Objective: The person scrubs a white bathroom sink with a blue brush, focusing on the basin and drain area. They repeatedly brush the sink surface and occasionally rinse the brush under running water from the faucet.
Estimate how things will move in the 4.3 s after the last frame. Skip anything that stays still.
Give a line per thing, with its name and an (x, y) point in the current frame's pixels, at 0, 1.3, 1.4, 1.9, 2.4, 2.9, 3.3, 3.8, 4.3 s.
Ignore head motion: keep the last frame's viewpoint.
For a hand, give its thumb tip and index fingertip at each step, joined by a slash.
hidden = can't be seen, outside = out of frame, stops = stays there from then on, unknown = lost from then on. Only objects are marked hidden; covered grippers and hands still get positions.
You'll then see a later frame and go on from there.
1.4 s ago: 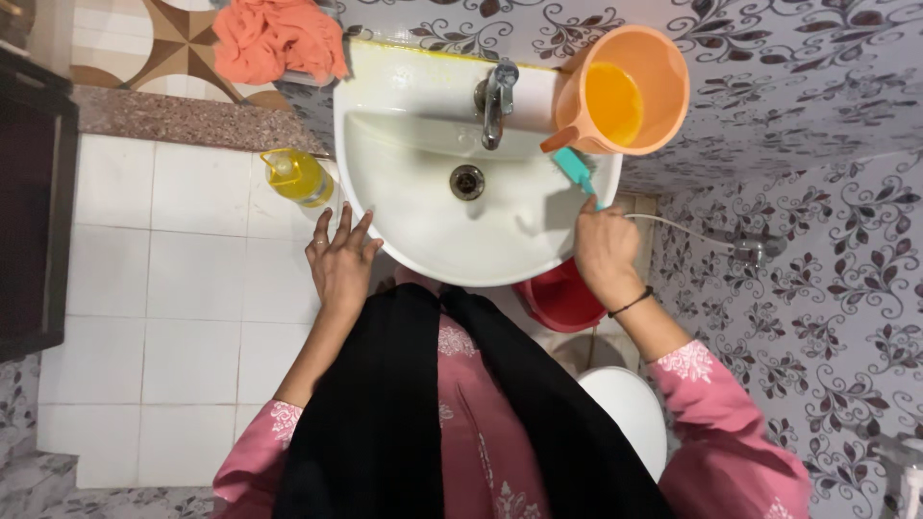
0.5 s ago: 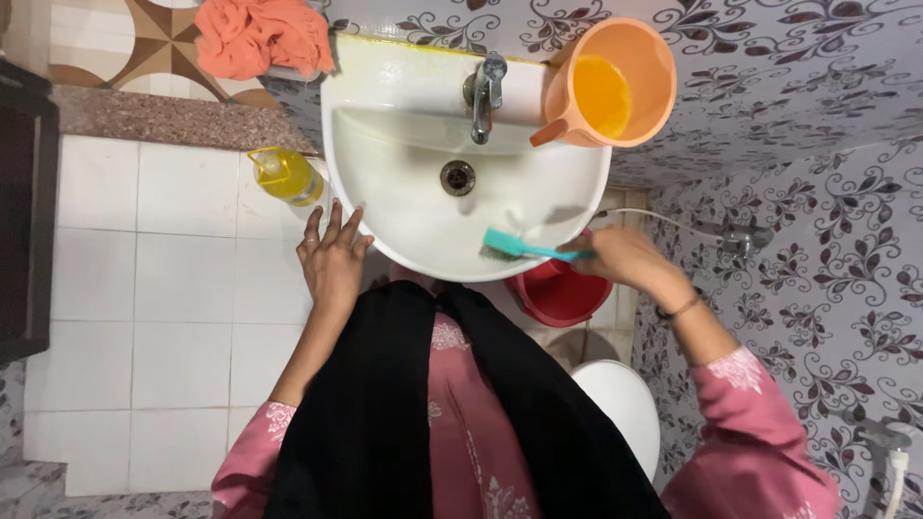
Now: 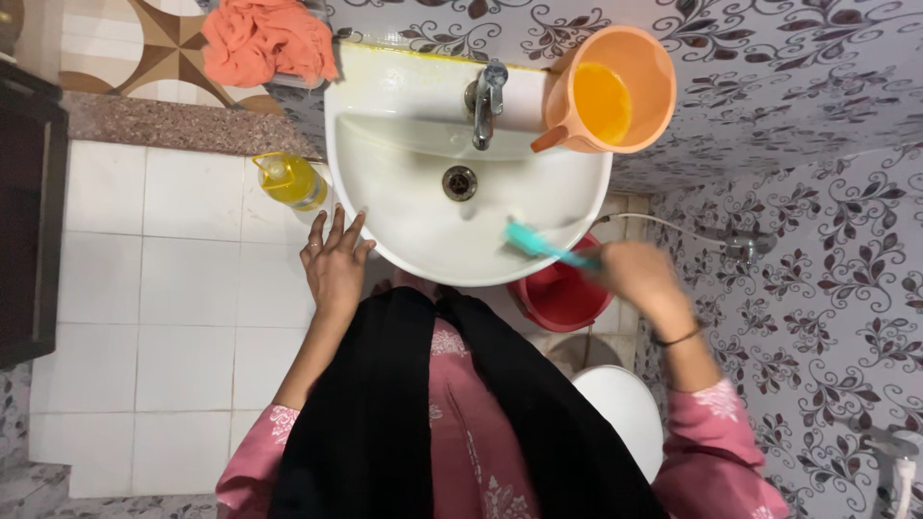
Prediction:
turquoise scrub brush: (554, 251) (543, 238) (576, 192) (521, 221) (434, 222) (436, 185) (423, 182) (409, 174) (397, 115)
left hand: (371, 244)/(361, 215) (374, 247)/(364, 217) (374, 246)/(364, 216) (375, 244)/(364, 213) (363, 347)/(358, 315) (379, 361)/(372, 336) (376, 379)/(368, 358) (336, 435)/(322, 427) (349, 310)/(356, 298)
right hand: (588, 269)/(582, 255) (571, 254)/(563, 239) (590, 227)/(584, 205) (549, 243)/(542, 228) (471, 244)/(463, 226) (464, 212)/(457, 191) (450, 212)/(443, 189) (442, 216)/(438, 186) (429, 158)/(424, 128)

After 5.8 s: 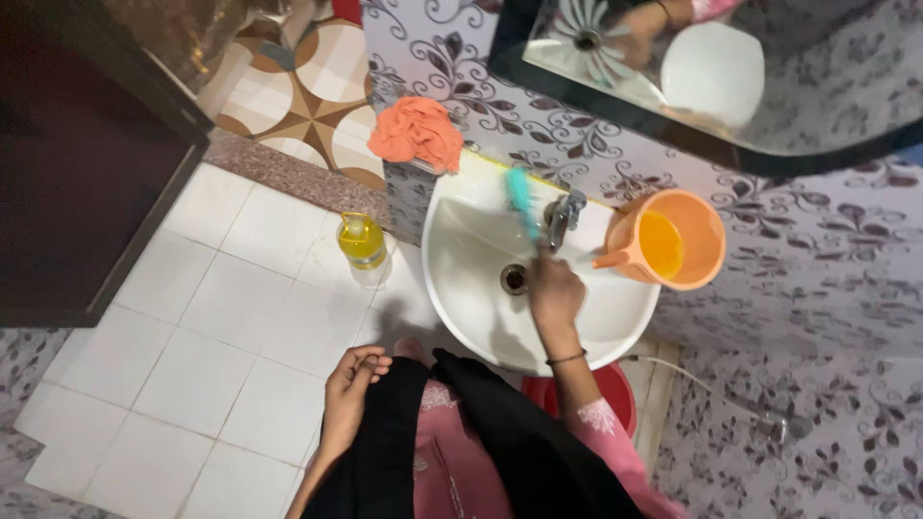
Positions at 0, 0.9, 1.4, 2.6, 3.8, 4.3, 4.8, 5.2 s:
turquoise scrub brush: (529, 221) (458, 229) (450, 261) (506, 370) (604, 414) (609, 403) (642, 394) (652, 384)
left hand: (369, 360)/(380, 350) (442, 329)/(428, 299) (414, 334)/(413, 327) (415, 340)/(416, 329) (437, 331)/(437, 312) (435, 326)/(431, 299) (429, 319)/(425, 289) (434, 319)/(429, 287)
right hand: (527, 262)/(533, 235) (484, 273)/(482, 245) (479, 307)/(475, 278) (534, 412)/(532, 385) (599, 458)/(613, 434) (627, 454)/(636, 427) (641, 435)/(654, 417) (653, 427)/(664, 412)

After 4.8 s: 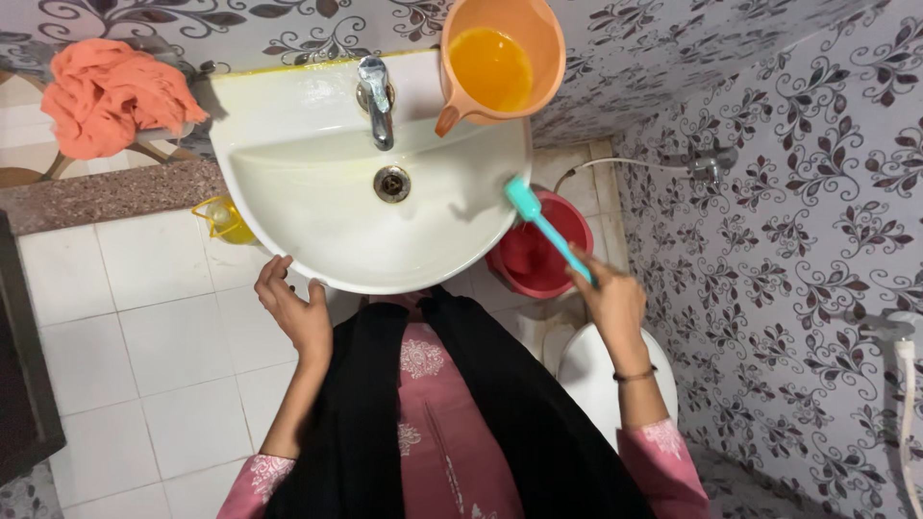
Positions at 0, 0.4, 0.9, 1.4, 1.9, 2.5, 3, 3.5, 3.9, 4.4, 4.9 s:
turquoise scrub brush: (552, 234) (560, 217) (521, 215) (484, 208) (473, 188) (443, 224) (478, 184) (459, 205) (427, 240) (464, 202) (384, 195)
right hand: (567, 273)/(572, 249) (576, 257)/(582, 237) (550, 254)/(551, 228) (498, 234)/(496, 224) (488, 225)/(487, 213) (470, 234)/(460, 217) (506, 217)/(501, 191) (488, 231)/(483, 217) (472, 248)/(464, 228) (492, 233)/(490, 219) (423, 226)/(412, 207)

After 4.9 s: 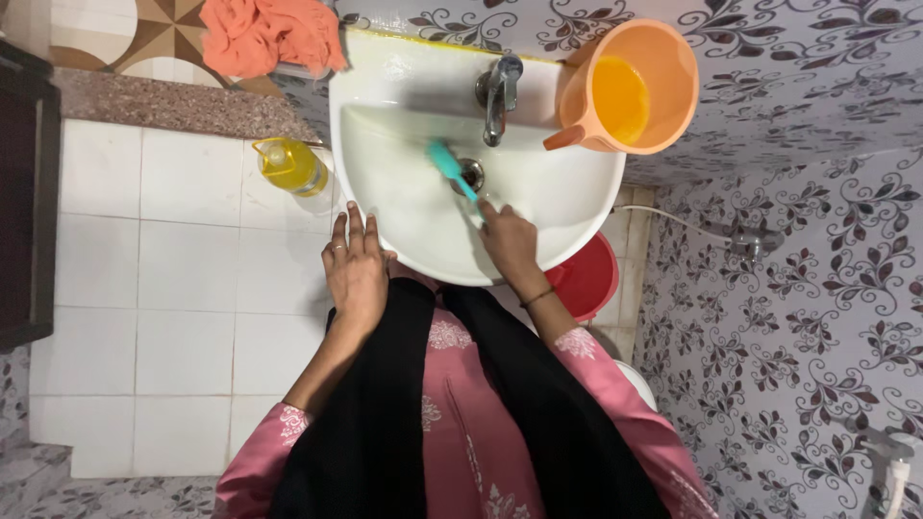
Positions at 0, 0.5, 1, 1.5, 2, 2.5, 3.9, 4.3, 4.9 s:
turquoise scrub brush: (460, 180) (530, 194) (432, 186) (432, 183) (432, 220) (432, 234) (421, 224) (441, 240) (447, 244)
left hand: (391, 251)/(368, 216) (389, 253)/(367, 215) (387, 251)/(367, 213) (389, 253)/(352, 202) (389, 251)/(348, 202) (387, 250)/(349, 202) (389, 249)/(382, 212) (385, 251)/(372, 207) (386, 252)/(362, 201)
right hand: (489, 220)/(483, 199) (543, 237)/(541, 212) (458, 225)/(455, 199) (446, 222)/(441, 194) (467, 251)/(460, 227) (486, 261)/(472, 238) (471, 256)/(458, 234) (487, 264)/(472, 242) (490, 272)/(476, 249)

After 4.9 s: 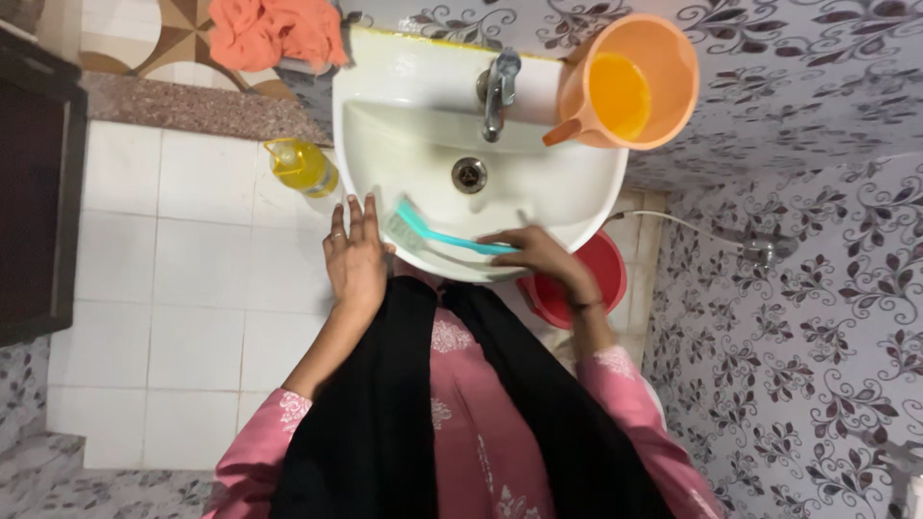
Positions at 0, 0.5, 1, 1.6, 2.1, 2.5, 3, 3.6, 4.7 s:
turquoise scrub brush: (450, 239) (427, 218) (423, 205) (432, 212) (433, 216) (446, 224) (443, 226) (496, 237) (537, 190)
left hand: (390, 246)/(367, 196) (393, 245)/(372, 195) (398, 244)/(378, 195) (401, 244)/(383, 207) (385, 240)/(382, 215) (386, 239)/(380, 214) stops
right hand: (492, 267)/(479, 245) (465, 258)/(456, 222) (456, 248)/(446, 214) (468, 254)/(459, 226) (461, 257)/(460, 231) (477, 263)/(469, 236) (483, 264)/(467, 233) (521, 270)/(516, 250) (538, 224)/(539, 210)

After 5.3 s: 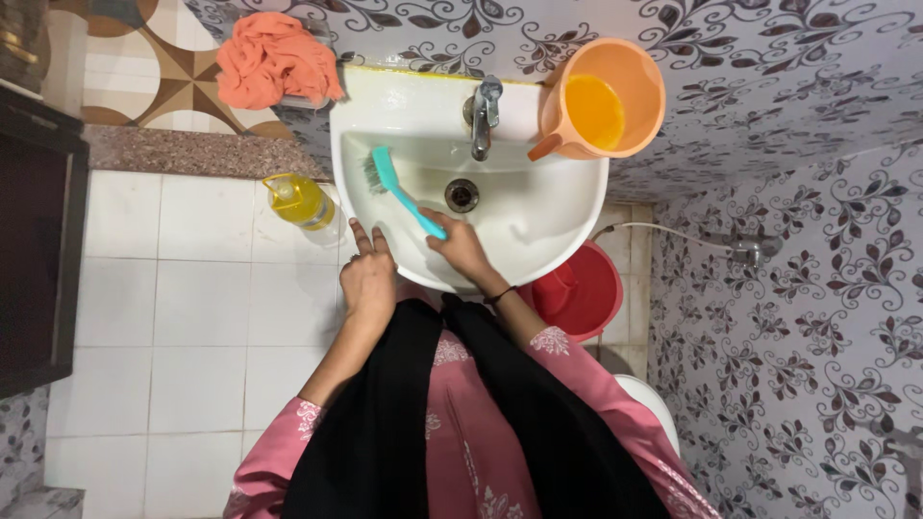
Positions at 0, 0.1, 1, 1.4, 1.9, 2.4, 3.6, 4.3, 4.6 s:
turquoise scrub brush: (405, 200) (447, 201) (423, 219) (448, 223) (454, 232) (433, 252) (549, 237) (556, 200) (493, 206)
right hand: (441, 243)/(433, 209) (460, 240)/(449, 210) (456, 253)/(446, 226) (465, 256)/(456, 228) (473, 270)/(459, 243) (469, 285)/(454, 254) (572, 257)/(563, 247) (558, 238)/(555, 219) (508, 230)/(505, 217)

